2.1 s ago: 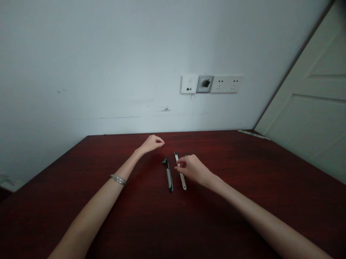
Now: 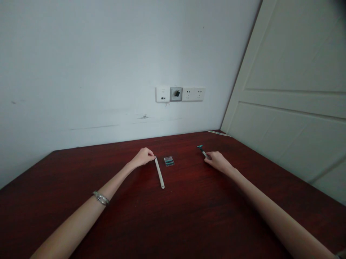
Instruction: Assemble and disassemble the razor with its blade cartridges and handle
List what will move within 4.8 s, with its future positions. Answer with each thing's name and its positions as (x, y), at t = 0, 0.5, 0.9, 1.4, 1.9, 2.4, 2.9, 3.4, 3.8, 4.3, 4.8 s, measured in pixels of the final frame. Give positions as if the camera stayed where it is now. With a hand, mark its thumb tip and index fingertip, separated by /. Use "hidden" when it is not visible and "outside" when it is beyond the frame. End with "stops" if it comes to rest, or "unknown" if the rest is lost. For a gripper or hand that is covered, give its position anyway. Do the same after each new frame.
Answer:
white toothbrush: (159, 173) (159, 173) (159, 173) (160, 175) (158, 174) (167, 155) (181, 147) (204, 142) (218, 157) (217, 158) (215, 157)
left hand: (155, 158)/(154, 161) (155, 164)/(152, 169) (157, 168)/(154, 171) (161, 167)/(156, 169) (160, 169)/(156, 169) (168, 151)/(165, 157) (181, 143)/(179, 149) (189, 141)/(188, 147) (175, 141)/(176, 146) (172, 143)/(174, 148) (172, 150)/(171, 152)
right hand: (206, 158)/(207, 161) (205, 158)/(207, 160) (205, 158)/(207, 160) (198, 158)/(199, 159) (188, 163)/(188, 162) (175, 163)/(174, 159) (180, 157)/(179, 153) (206, 151)/(205, 149) (220, 160)/(219, 161) stops

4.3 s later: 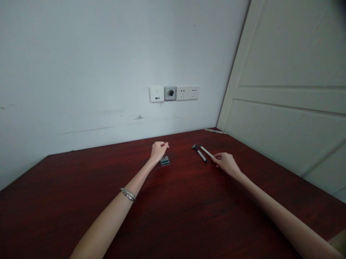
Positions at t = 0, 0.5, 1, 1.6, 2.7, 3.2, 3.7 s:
clear pack of blade cartridges: (165, 161) (165, 161) (165, 161) (176, 156) (204, 144) (211, 147) hidden
left hand: (167, 143)/(169, 148) (168, 150)/(166, 152) (164, 166)/(163, 161) (175, 162)/(174, 155) (179, 156)/(176, 148) (169, 154)/(167, 152) (159, 155)/(159, 154)
right hand: (212, 158)/(212, 159) (213, 158)/(213, 158) (212, 156)/(214, 157) (188, 157)/(189, 152) (201, 146)/(204, 143) (208, 148)/(211, 147) unknown

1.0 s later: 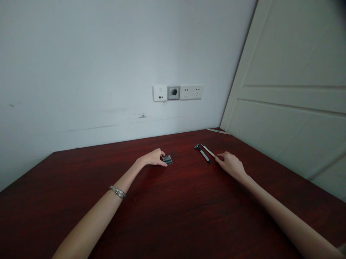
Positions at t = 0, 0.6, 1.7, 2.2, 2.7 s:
clear pack of blade cartridges: (168, 160) (179, 155) (207, 143) (214, 147) hidden
left hand: (167, 165)/(166, 160) (177, 162)/(177, 154) (182, 156)/(179, 147) (171, 153)/(170, 151) (162, 154)/(161, 153)
right hand: (216, 157)/(217, 157) (191, 156)/(192, 151) (205, 146)/(207, 142) (211, 148)/(214, 147) unknown

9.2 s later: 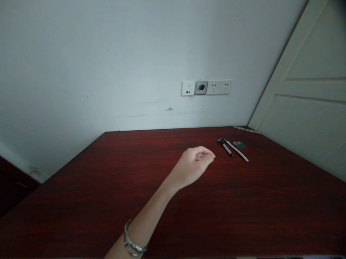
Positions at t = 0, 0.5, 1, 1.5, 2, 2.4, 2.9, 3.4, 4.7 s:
black and silver razor: (225, 147) (225, 147) (225, 147) (229, 148) (228, 148) (207, 139) (169, 146) (166, 150) (166, 151)
white toothbrush: (237, 150) (237, 150) (237, 150) (237, 150) (237, 148) (226, 144) (187, 148) (175, 153) (176, 154)
left hand: (213, 154)/(218, 159) (217, 146)/(214, 147) (229, 144)/(224, 144) (230, 143)/(224, 143) (231, 144)/(224, 143) (209, 138)/(204, 138) (172, 146)/(168, 146) (169, 152)/(166, 149) (161, 133)/(161, 139)

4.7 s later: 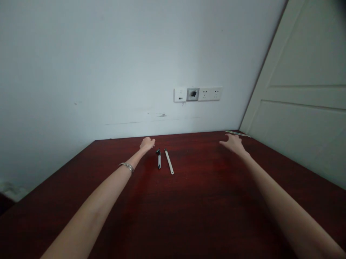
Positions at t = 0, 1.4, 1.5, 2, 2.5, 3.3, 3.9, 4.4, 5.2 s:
white toothbrush: (169, 162) (169, 162) (169, 162) (169, 162) (169, 160) (176, 158) stops
left hand: (154, 141)/(154, 147) (151, 140)/(153, 143) (151, 140)/(154, 144) (151, 140)/(154, 144) (152, 140)/(154, 144) (152, 138)/(152, 143) (163, 158)/(158, 160) (166, 157)/(163, 158) (160, 144)/(158, 148)
right hand: (219, 142)/(226, 136) (185, 152)/(190, 145) (183, 153)/(188, 146) (177, 155)/(181, 148) (169, 164)/(171, 161) (174, 161)/(177, 162) (187, 150)/(186, 141) (187, 156)/(184, 146) (191, 142)/(188, 141)

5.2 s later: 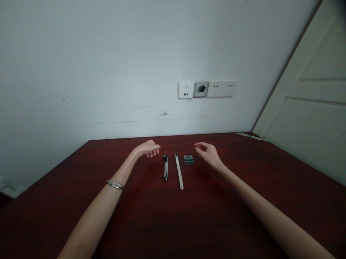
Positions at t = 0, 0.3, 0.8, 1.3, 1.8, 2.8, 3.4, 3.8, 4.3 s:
black and silver razor: (165, 168) (165, 168) (164, 169) (168, 158) (180, 147) (182, 148) (180, 151) (180, 153) (179, 156)
left hand: (160, 149)/(158, 154) (155, 144)/(155, 148) (155, 143)/(155, 146) (157, 142)/(158, 145) (164, 137)/(168, 138) (172, 132)/(180, 134) (172, 132)/(181, 133) (175, 134)/(185, 135) (176, 135)/(186, 136)
right hand: (197, 149)/(194, 147) (175, 162)/(173, 161) (163, 166)/(165, 158) (168, 158)/(169, 145) (176, 146)/(177, 146) (183, 138)/(180, 147) (181, 141)/(177, 152) (178, 144)/(175, 154) (176, 145)/(176, 156)

